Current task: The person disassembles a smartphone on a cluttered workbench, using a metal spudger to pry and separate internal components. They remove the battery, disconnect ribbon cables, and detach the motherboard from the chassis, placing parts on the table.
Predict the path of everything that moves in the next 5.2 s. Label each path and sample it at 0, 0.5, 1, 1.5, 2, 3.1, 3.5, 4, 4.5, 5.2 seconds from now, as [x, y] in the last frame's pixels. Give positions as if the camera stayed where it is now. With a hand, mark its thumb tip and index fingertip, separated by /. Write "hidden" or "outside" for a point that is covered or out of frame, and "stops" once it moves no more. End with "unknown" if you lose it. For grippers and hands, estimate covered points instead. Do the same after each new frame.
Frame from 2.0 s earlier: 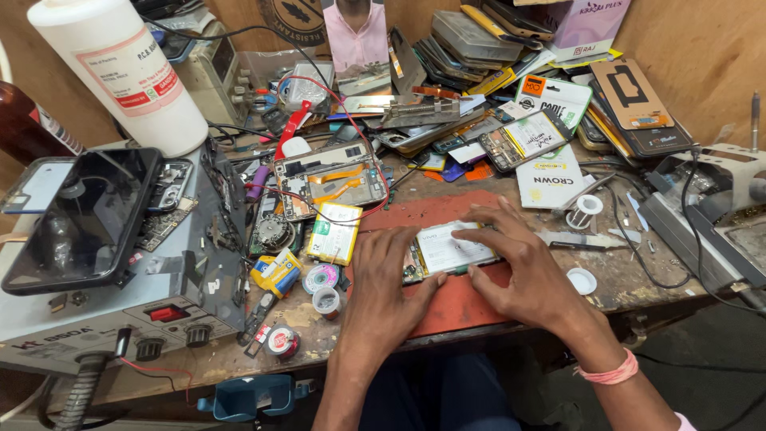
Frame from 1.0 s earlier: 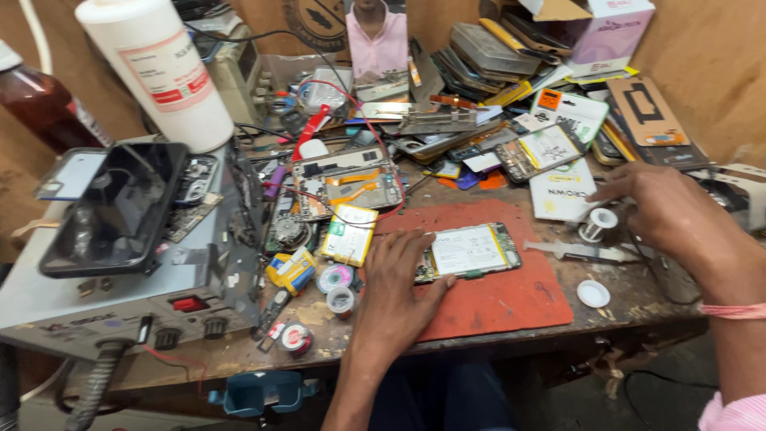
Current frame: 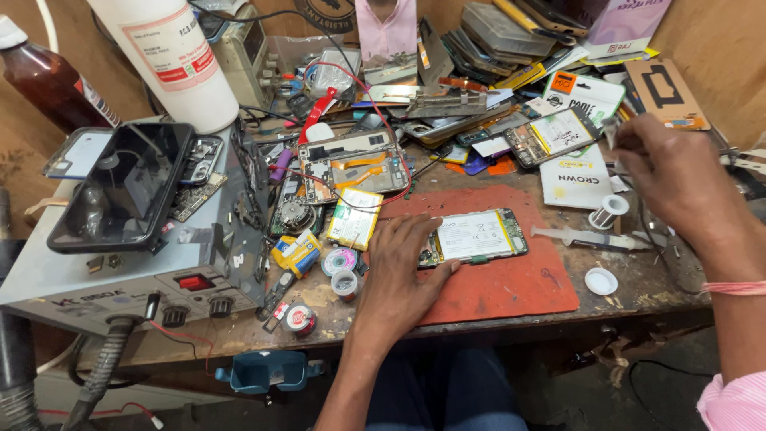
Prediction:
metal spudger: [614, 136] [552, 194] [541, 216] [523, 216] [513, 224] [489, 220] [487, 224] [501, 219] [501, 213] [490, 217]
left hand: [457, 266]/[434, 222] [458, 263]/[440, 217] [459, 266]/[423, 209] [459, 267]/[429, 210] [449, 263]/[429, 204] [441, 262]/[424, 207] [443, 262]/[424, 209] [442, 263]/[430, 222] [434, 253]/[429, 247] [405, 227]/[408, 215]
right hand: [615, 150]/[623, 134] [553, 195]/[540, 185] [561, 198]/[535, 207] [512, 222]/[507, 215] [489, 230]/[486, 230] [461, 229]/[460, 233] [458, 232]/[459, 238] [470, 226]/[473, 237] [471, 219]/[470, 228] [460, 226]/[455, 225]

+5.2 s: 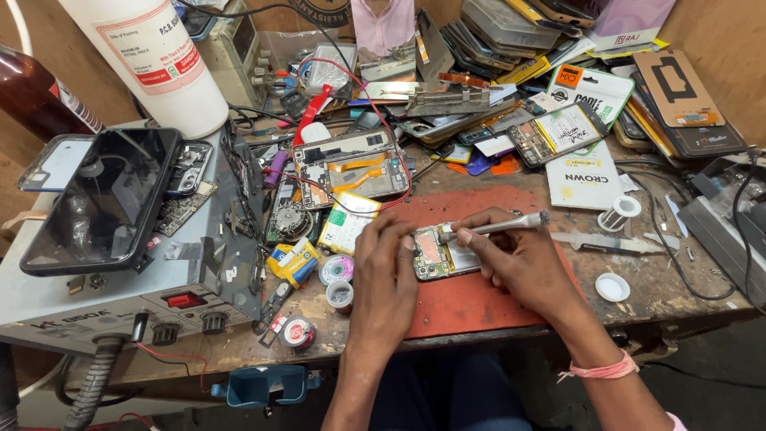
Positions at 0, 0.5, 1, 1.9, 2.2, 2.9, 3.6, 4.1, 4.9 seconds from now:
left hand: [407, 239]/[409, 225] [454, 272]/[419, 214] [456, 272]/[419, 213] [456, 271]/[420, 213] [456, 271]/[420, 215] [456, 272]/[421, 215] [454, 270]/[432, 229] [444, 276]/[429, 220] [443, 280]/[433, 231]
right hand: [463, 236]/[458, 235] [465, 234]/[464, 239] [471, 235]/[466, 232] [470, 234]/[465, 237] [471, 235]/[466, 238] [475, 234]/[470, 236] [478, 228]/[471, 231] [463, 246]/[462, 232] [462, 250]/[463, 244]

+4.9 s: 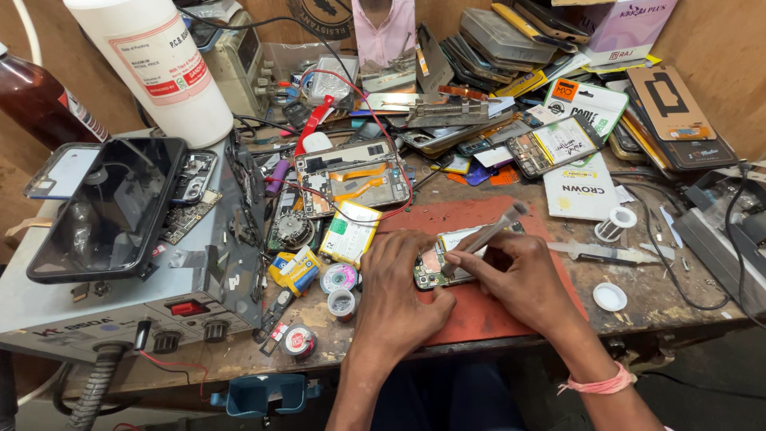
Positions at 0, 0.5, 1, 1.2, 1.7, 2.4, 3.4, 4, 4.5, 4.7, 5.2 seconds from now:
right hand: [459, 260]/[460, 254] [458, 263]/[456, 259] [461, 255]/[458, 250] [456, 265]/[457, 262] [462, 253]/[460, 256] [461, 253]/[453, 243] [460, 244]/[461, 257] [460, 248]/[454, 247] stops

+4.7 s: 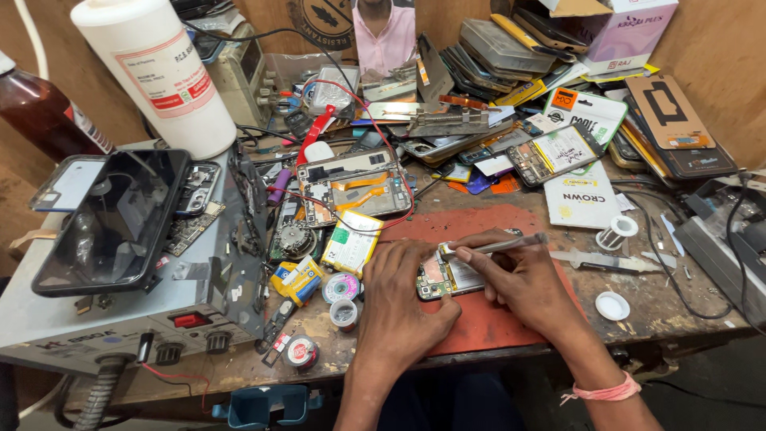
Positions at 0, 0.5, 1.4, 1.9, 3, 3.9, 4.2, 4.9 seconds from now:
metal spudger: [494, 248] [493, 249] [481, 264] [482, 257] [455, 252] [459, 254] [460, 256] [461, 246]
left hand: [447, 298]/[431, 248] [445, 298]/[431, 250] [447, 298]/[425, 241] [447, 298]/[424, 237] stops
right hand: [467, 257]/[459, 251] [463, 259]/[455, 257] [455, 280]/[443, 270] [460, 269]/[448, 272] [436, 272]/[433, 260] [437, 271]/[434, 266] [437, 270]/[436, 268] [440, 263]/[445, 270]

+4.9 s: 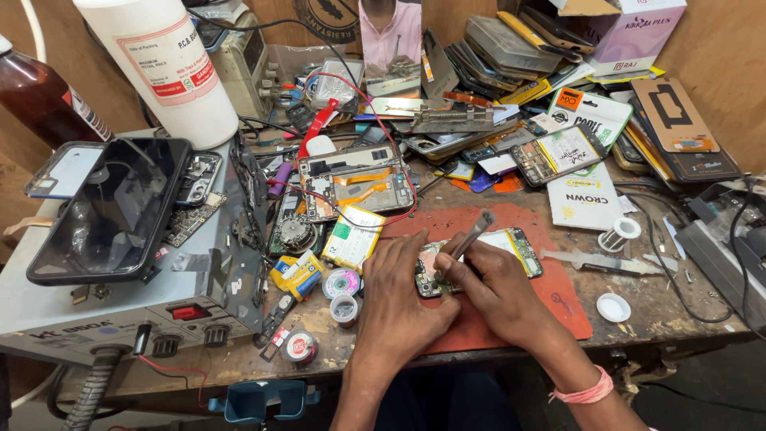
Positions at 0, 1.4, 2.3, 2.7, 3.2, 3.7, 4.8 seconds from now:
metal spudger: [463, 245] [581, 226] [573, 233] [570, 235] [561, 239] [564, 240] [568, 241]
left hand: [448, 297]/[422, 231] [453, 290]/[479, 263] [477, 294]/[469, 268] stops
right hand: [443, 262]/[446, 269] [553, 229]/[539, 238] [539, 234]/[531, 250] [540, 240]/[532, 249] [535, 243]/[532, 263] [536, 243]/[529, 259] [539, 243]/[533, 247]

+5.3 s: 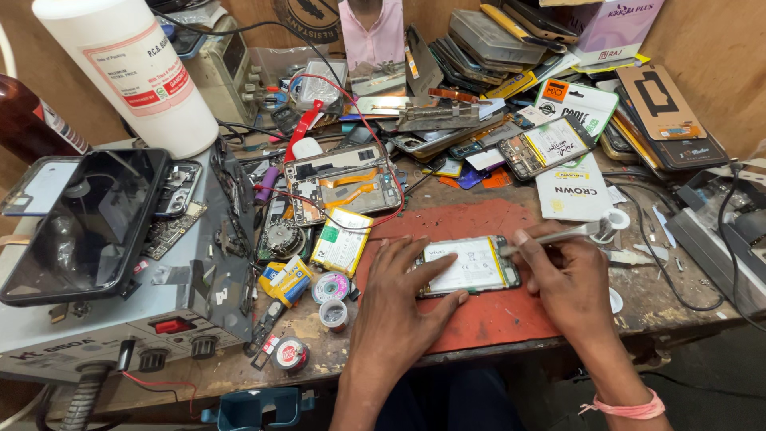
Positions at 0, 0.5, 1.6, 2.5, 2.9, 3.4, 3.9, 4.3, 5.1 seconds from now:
opened smartphone with white battery: [464, 266] [460, 266] [462, 270] [481, 229] [496, 224] stops
metal spudger: [554, 238] [556, 233] [503, 211] hidden hidden hidden hidden hidden hidden
left hand: [464, 298]/[449, 256] [461, 299]/[404, 212] [432, 313]/[419, 222] [464, 231]/[449, 216] [513, 209]/[496, 203] [512, 213]/[498, 200] [509, 215]/[497, 203] [505, 214]/[495, 205] [503, 217]/[491, 208]
right hand: [520, 237]/[515, 247] [524, 235]/[520, 257] [469, 285]/[476, 220] [478, 260]/[490, 207] [482, 255]/[491, 205] [486, 252]/[489, 212] stops

